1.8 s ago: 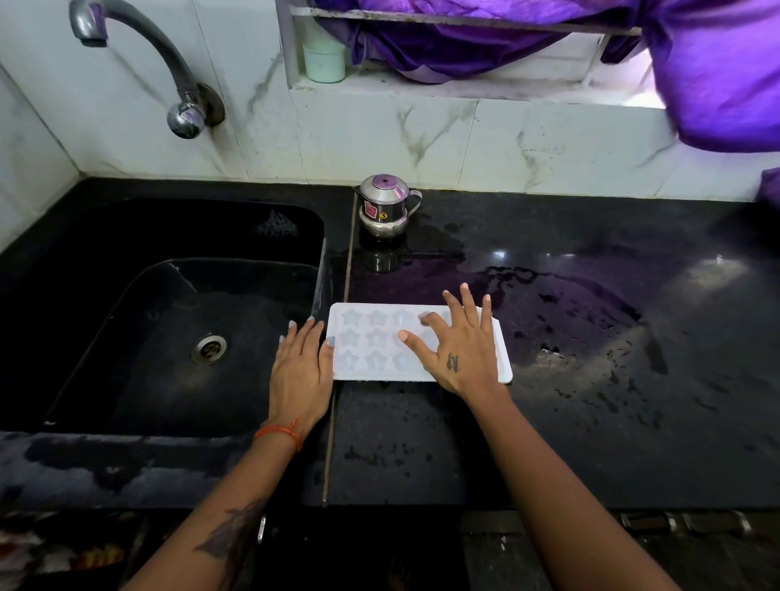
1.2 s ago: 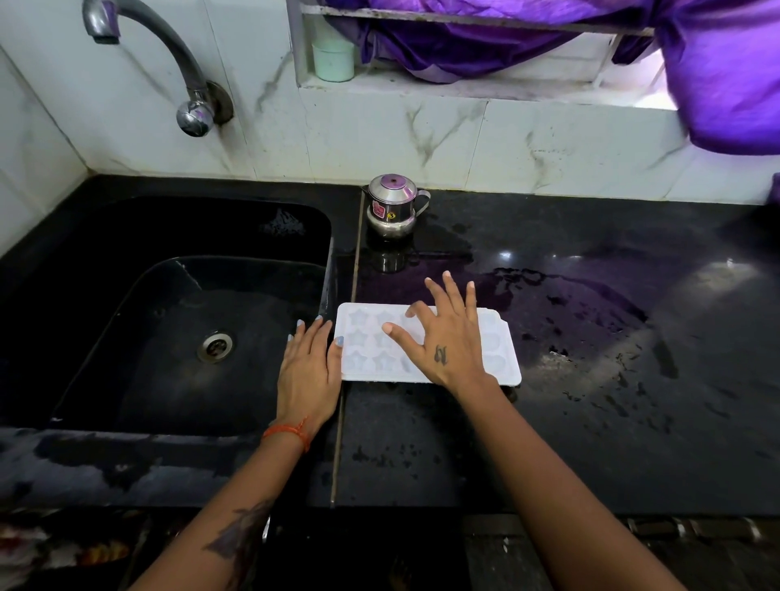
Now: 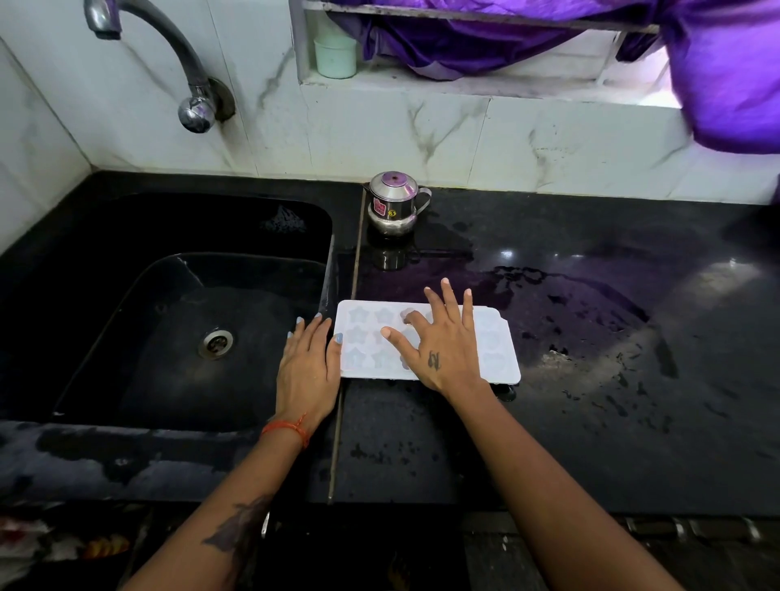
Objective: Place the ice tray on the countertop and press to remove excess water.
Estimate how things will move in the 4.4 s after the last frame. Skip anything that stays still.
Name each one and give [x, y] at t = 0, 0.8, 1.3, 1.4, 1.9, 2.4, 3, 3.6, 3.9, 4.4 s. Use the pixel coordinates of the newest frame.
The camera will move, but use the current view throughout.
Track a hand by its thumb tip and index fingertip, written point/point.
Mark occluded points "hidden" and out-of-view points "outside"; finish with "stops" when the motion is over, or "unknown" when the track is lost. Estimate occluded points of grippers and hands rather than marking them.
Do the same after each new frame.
right hand: [389, 325]/[402, 317] [386, 313]/[405, 310] [366, 323]/[378, 313] [366, 323]/[378, 312] [365, 325]/[378, 312] [371, 320]/[384, 316] [346, 318]/[356, 311] [346, 322]/[355, 311] [348, 318]/[358, 314] [447, 323]/[457, 321]

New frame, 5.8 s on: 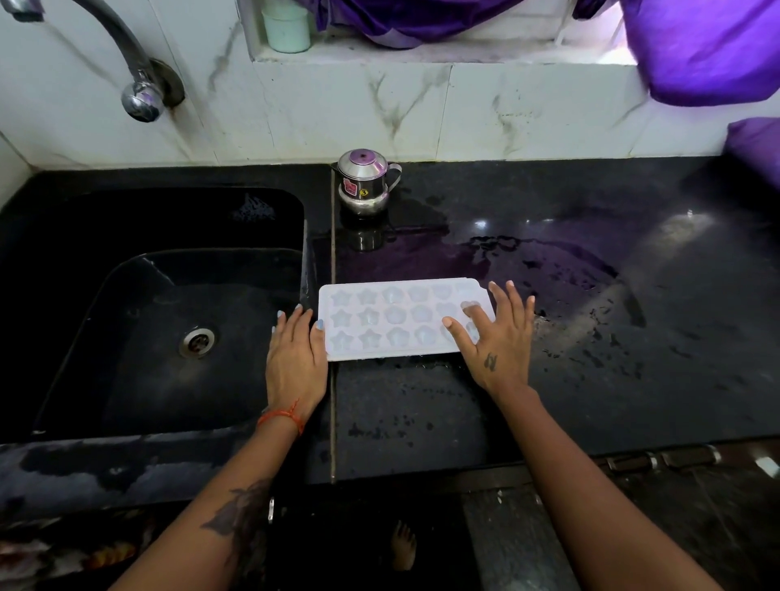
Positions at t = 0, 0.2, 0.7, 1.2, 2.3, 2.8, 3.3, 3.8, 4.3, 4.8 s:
right hand: [452, 315]/[465, 315] [451, 315]/[467, 316] [450, 315]/[465, 313] [451, 313]/[459, 305] [450, 316]/[443, 308] [451, 316]/[447, 315] [446, 315]/[452, 307] [413, 314]/[424, 320] [413, 316]/[425, 328] [412, 318]/[417, 320]

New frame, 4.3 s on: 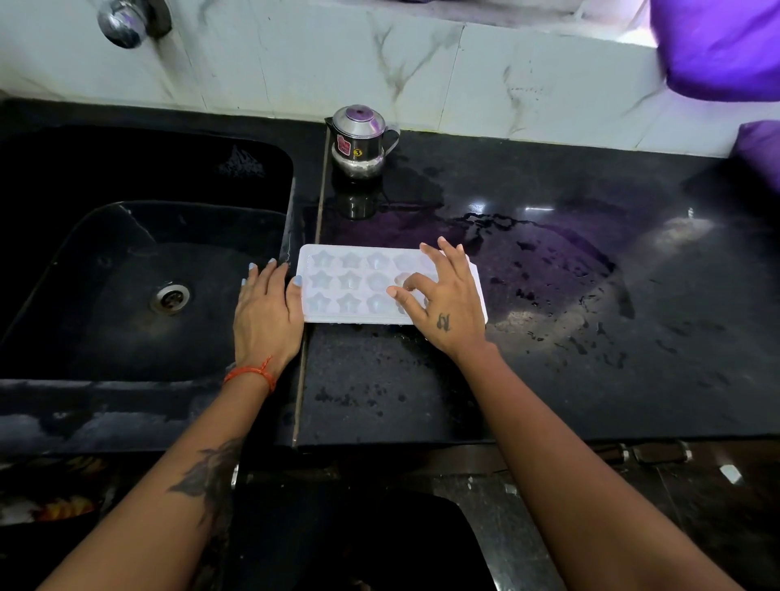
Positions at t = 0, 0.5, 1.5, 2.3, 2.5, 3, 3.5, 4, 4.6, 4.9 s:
right hand: [396, 284]/[409, 298] [396, 285]/[401, 290] [364, 272]/[379, 277] [357, 288]/[375, 289] [357, 288]/[374, 288] [357, 288]/[376, 290] [338, 268]/[353, 270] [335, 281]/[347, 286] [332, 285]/[351, 288] [331, 286]/[347, 289]

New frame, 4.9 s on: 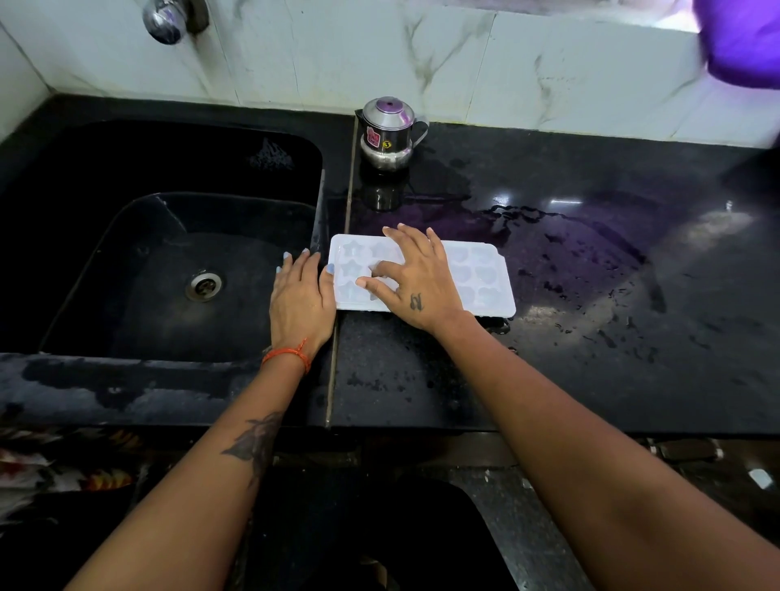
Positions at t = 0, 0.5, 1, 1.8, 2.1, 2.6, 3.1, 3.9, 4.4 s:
right hand: [362, 276]/[376, 278] [373, 255]/[379, 258] [350, 256]/[355, 270] [344, 267]/[354, 272] [346, 264]/[356, 274] [436, 259]/[444, 257] [480, 302]/[498, 295] [477, 305]/[484, 302] [476, 305]/[485, 300]

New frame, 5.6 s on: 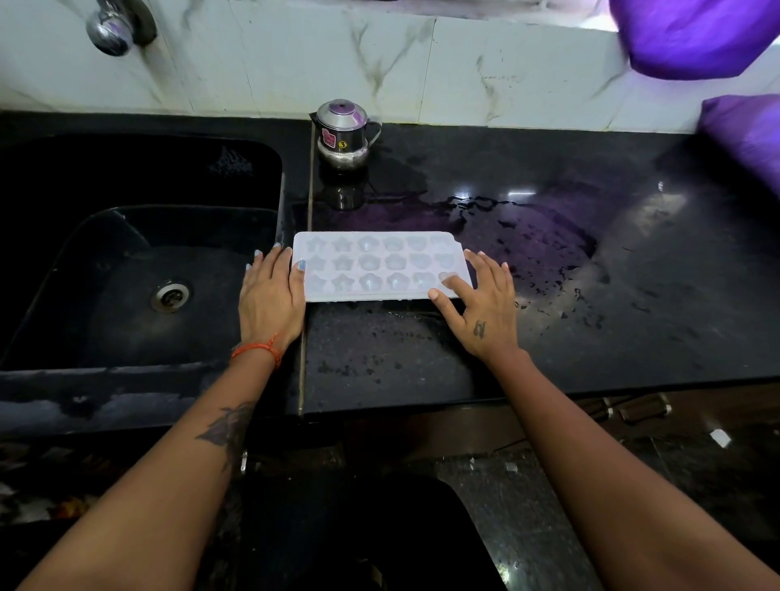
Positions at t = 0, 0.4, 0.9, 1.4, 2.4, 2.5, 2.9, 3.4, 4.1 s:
right hand: [436, 290]/[446, 289] [441, 284]/[452, 284] [417, 275]/[430, 275] [408, 289]/[419, 285] [409, 289]/[421, 285] [409, 290]/[421, 285] [415, 285]/[426, 289] [387, 270]/[404, 264] [380, 293]/[395, 289]

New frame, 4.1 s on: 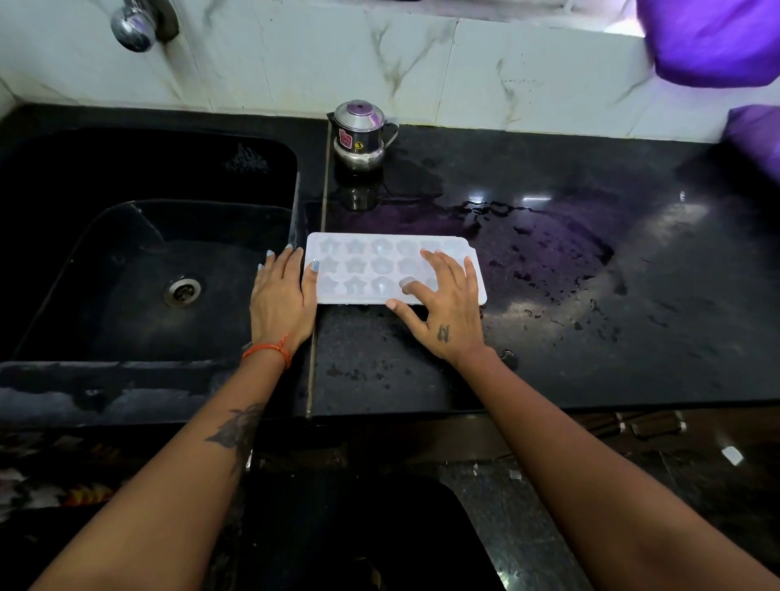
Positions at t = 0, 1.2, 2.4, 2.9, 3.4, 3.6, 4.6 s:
right hand: [392, 297]/[407, 293] [397, 292]/[415, 292] [369, 295]/[386, 292] [368, 297]/[380, 290] [368, 290]/[383, 284] [351, 280]/[367, 271] [344, 293]/[356, 288]

